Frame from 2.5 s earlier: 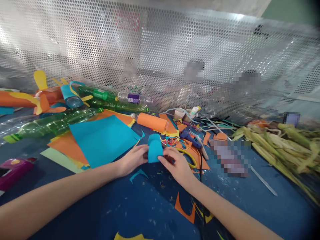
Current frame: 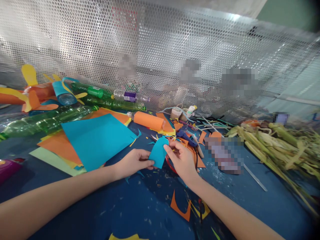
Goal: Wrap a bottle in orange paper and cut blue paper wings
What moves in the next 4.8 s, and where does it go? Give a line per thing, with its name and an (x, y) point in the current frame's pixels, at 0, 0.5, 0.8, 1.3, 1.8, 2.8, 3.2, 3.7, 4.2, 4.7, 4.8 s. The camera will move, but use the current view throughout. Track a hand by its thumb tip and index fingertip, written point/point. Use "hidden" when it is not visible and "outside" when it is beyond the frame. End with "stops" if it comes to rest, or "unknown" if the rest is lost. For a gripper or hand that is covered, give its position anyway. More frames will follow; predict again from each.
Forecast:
blue paper wing cutout: (159, 152) (154, 145) (154, 145) (151, 141) (152, 141) (154, 143) (159, 144) (155, 141) stops
left hand: (156, 164)/(160, 164) (155, 157)/(158, 155) (153, 158)/(157, 157) (153, 157)/(158, 153) (154, 157)/(158, 153) (152, 157)/(155, 156) (152, 158)/(156, 153) (150, 154)/(150, 150) (151, 153)/(152, 150) (151, 153)/(149, 155) (151, 152)/(149, 155)
right hand: (164, 146)/(166, 150) (153, 158)/(154, 156) (153, 159)/(154, 159) (159, 152)/(157, 158) (156, 156)/(160, 160) (155, 158)/(155, 158) (154, 158)/(154, 159) (157, 153)/(157, 158) stops

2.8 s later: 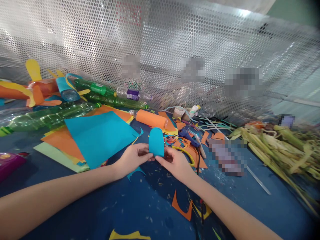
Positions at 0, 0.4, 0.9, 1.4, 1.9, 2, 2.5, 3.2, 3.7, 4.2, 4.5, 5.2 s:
blue paper wing cutout: (157, 142) (161, 143) (158, 139) (157, 139) (155, 139) (155, 139) (154, 141) (152, 143) (151, 146) (153, 149) (159, 146) (154, 161)
left hand: (155, 156)/(157, 155) (154, 157)/(158, 151) (152, 152)/(153, 149) (154, 151)/(154, 148) (153, 152)/(151, 153) (153, 150)/(152, 153) (150, 144)/(150, 150) (151, 147)/(151, 148) (149, 144)/(150, 145) (155, 154)/(149, 152) (156, 155)/(151, 154) (153, 159)/(157, 147)
right hand: (157, 157)/(157, 157) (156, 156)/(156, 158) (159, 152)/(159, 156) (160, 151)/(160, 156) (160, 151)/(161, 155) (160, 151)/(161, 155) (162, 149)/(161, 154) (165, 147)/(165, 151) (164, 147)/(167, 150) (156, 159)/(161, 150) (164, 149)/(164, 151) (163, 151)/(162, 151)

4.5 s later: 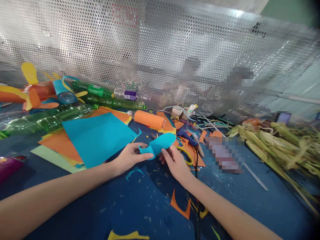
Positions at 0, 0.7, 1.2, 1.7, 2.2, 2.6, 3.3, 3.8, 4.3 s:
blue paper wing cutout: (157, 145) (152, 161) (149, 156) (148, 155) (140, 133) (136, 134) (139, 144) stops
red and yellow scissors: (180, 151) (180, 151) (175, 154) (175, 151) (174, 149) (174, 156) (168, 161) stops
left hand: (153, 155)/(149, 154) (151, 159)/(154, 147) (151, 154)/(154, 143) (148, 153)/(152, 140) (141, 132)/(143, 114) (136, 135)/(145, 118) (138, 145)/(150, 128) stops
right hand: (162, 149)/(162, 151) (160, 150)/(160, 151) (168, 152)/(176, 151) (170, 149)/(177, 154) (172, 146)/(164, 157) (169, 155)/(172, 168) (163, 163)/(171, 175) (163, 162)/(170, 175) (161, 163)/(175, 173)

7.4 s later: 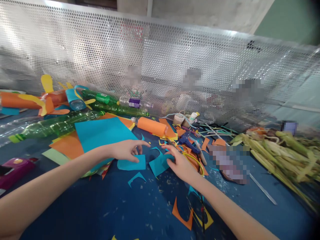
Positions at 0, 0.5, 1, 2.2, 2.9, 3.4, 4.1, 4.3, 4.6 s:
blue paper wing cutout: (132, 163) (137, 156) (138, 148) (136, 148) (136, 151) (136, 151) (149, 158) (153, 158) (153, 158)
blue paper wing half: (161, 164) (155, 157) (155, 156) (157, 150) stops
thin curved blue paper scrap: (157, 149) (157, 149) (157, 149) (157, 149) (157, 149) (157, 149) (142, 141) hidden hidden
left hand: (139, 162)/(150, 146) (139, 153)/(148, 150) (141, 145)/(147, 142) (159, 179)/(161, 171) (148, 156)/(145, 154) (136, 150)/(139, 145) (139, 146)/(144, 141) (140, 147)/(144, 145) (138, 139)/(140, 140)
right hand: (170, 159)/(162, 148) (167, 159)/(160, 155) (164, 161)/(157, 158) (162, 163)/(158, 160) (158, 163)/(156, 153) (158, 163)/(158, 151) (156, 167)/(150, 158) stops

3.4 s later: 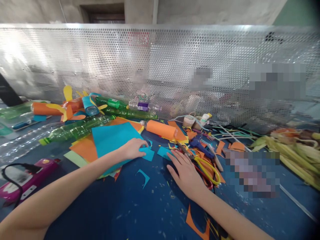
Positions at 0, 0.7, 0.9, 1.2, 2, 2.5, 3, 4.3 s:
blue paper wing cutout: (146, 154) (159, 162) (163, 163) stops
arch-shaped blue paper scrap: (145, 177) (145, 177) (145, 177) (145, 177) (145, 177) (145, 177) (145, 177) (146, 202)
left hand: (146, 153)/(148, 148) (148, 149)/(154, 144) (150, 150)/(153, 149) (147, 143)/(150, 144) (152, 152)/(153, 156) (154, 140)/(158, 141) (159, 144)/(162, 144) (160, 162)/(160, 162)
right hand: (168, 167)/(167, 154) (166, 172)/(160, 162) (166, 171)/(162, 162) (166, 172)/(162, 162) (166, 171)/(162, 162) (167, 171)/(162, 162) (167, 171)/(163, 162) (151, 216)/(151, 209)

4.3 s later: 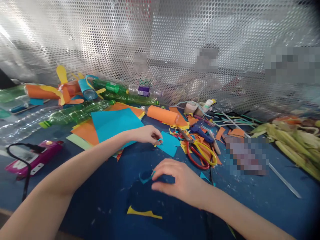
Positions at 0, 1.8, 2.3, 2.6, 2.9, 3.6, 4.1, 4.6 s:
large blue paper sheet: (116, 125) (116, 125) (117, 129) (116, 127) (125, 128) (146, 150) (144, 149) (131, 129)
left hand: (160, 145)/(161, 145) (194, 110)/(187, 114) (137, 145)/(133, 138) (129, 150)/(127, 140) (128, 144)/(128, 146) (130, 173)/(135, 171) (128, 172)/(136, 171) (118, 150)/(132, 148)
right hand: (151, 189)/(151, 184) (195, 115)/(192, 117) (139, 141)/(138, 135) (136, 144)/(138, 140) (144, 144)/(142, 140) (159, 187)/(154, 173) (160, 183)/(155, 163) (163, 179)/(157, 161)

